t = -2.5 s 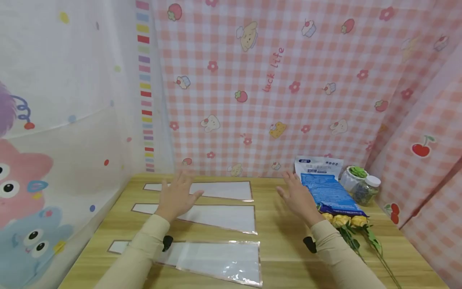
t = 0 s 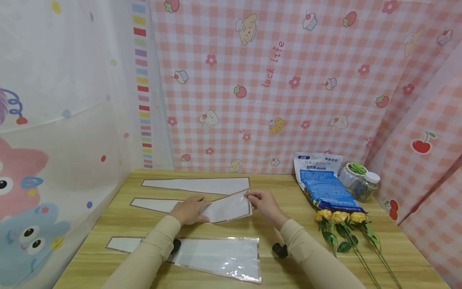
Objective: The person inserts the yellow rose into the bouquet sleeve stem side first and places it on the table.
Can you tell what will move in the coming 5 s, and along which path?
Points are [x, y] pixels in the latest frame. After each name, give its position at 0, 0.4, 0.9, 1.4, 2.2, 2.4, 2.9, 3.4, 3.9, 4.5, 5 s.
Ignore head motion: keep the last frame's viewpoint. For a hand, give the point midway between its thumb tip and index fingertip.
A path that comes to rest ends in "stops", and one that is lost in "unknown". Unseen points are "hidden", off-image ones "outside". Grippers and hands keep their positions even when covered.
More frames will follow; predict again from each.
clear tapered bouquet sleeve: [200, 210] [198, 210] [199, 211] [199, 210] [192, 209] [188, 209] [191, 207] [191, 208] [189, 209] [185, 211] [184, 209]
left hand: [210, 208] [210, 208] [210, 208] [210, 208] [222, 200] [236, 209] [235, 209] [236, 207] [232, 205] [236, 211] [230, 208]
right hand: [245, 194] [244, 195] [245, 194] [244, 195] [237, 202] [235, 203] [237, 199] [237, 196] [237, 200] [231, 203] [236, 207]

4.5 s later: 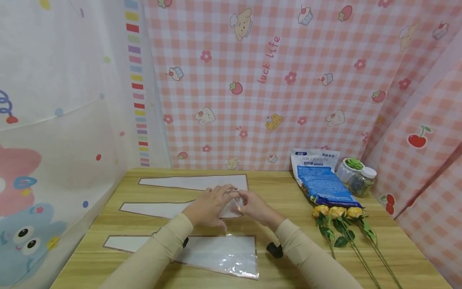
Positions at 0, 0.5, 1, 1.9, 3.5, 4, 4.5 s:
yellow rose with stem: [366, 229] [366, 229] [366, 229] [366, 229] [376, 222] [376, 196] [370, 180]
right hand: [228, 200] [234, 205] [244, 198] [369, 214] [367, 225] [362, 196] [355, 181]

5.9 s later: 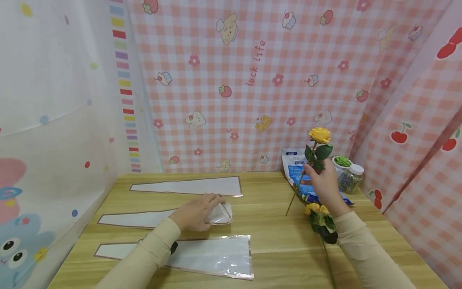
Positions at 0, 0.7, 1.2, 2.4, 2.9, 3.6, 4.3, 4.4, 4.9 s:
yellow rose with stem: [313, 156] [287, 155] [277, 157] [261, 173] [259, 177] [249, 181] [249, 183] [248, 184] [246, 186]
right hand: [302, 157] [279, 155] [270, 156] [261, 165] [266, 165] [266, 160] [267, 167] [266, 168] [264, 172]

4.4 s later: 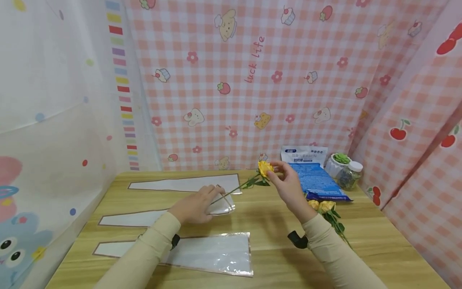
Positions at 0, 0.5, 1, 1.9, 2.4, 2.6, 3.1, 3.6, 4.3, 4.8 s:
yellow rose with stem: [248, 181] [245, 184] [242, 186] [234, 189] [231, 190] [229, 191] [227, 193] [225, 194] [220, 197] [218, 196]
left hand: [220, 202] [219, 201] [219, 200] [220, 199] [220, 198] [221, 198] [221, 198] [222, 197] [222, 193] [222, 191]
right hand: [265, 166] [263, 169] [259, 171] [251, 176] [247, 178] [246, 180] [244, 182] [242, 183] [237, 187] [236, 186]

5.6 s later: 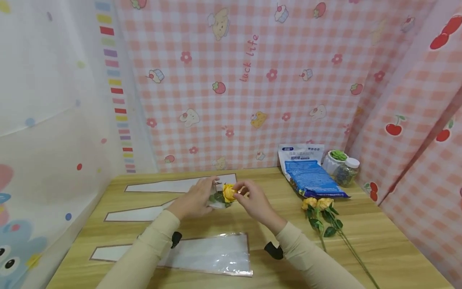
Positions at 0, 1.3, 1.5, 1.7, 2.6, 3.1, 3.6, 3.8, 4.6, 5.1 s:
clear tapered bouquet sleeve: [171, 210] [170, 208] [170, 209] [170, 209] [176, 207] [183, 205] [188, 204] [189, 205] [183, 207] [186, 207]
yellow rose with stem: [216, 197] [212, 197] [212, 197] [211, 196] [216, 195] [209, 195] [207, 201] [206, 204] [190, 208] [193, 208]
left hand: [217, 191] [217, 192] [217, 191] [218, 192] [226, 191] [215, 190] [218, 194] [220, 197] [191, 202] [179, 205]
right hand: [233, 191] [225, 193] [225, 193] [223, 194] [227, 193] [236, 185] [229, 192] [226, 197] [232, 197] [237, 200]

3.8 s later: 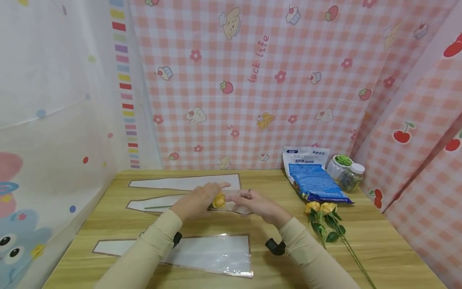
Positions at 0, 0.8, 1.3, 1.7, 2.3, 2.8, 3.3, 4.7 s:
yellow rose with stem: [210, 203] [193, 206] stops
left hand: [223, 196] [194, 201] [182, 202] [180, 204] [178, 204] [178, 204] [179, 205] [168, 241]
right hand: [230, 197] [236, 197] [240, 201] [239, 199] [251, 190] [256, 194] [245, 238] [239, 224]

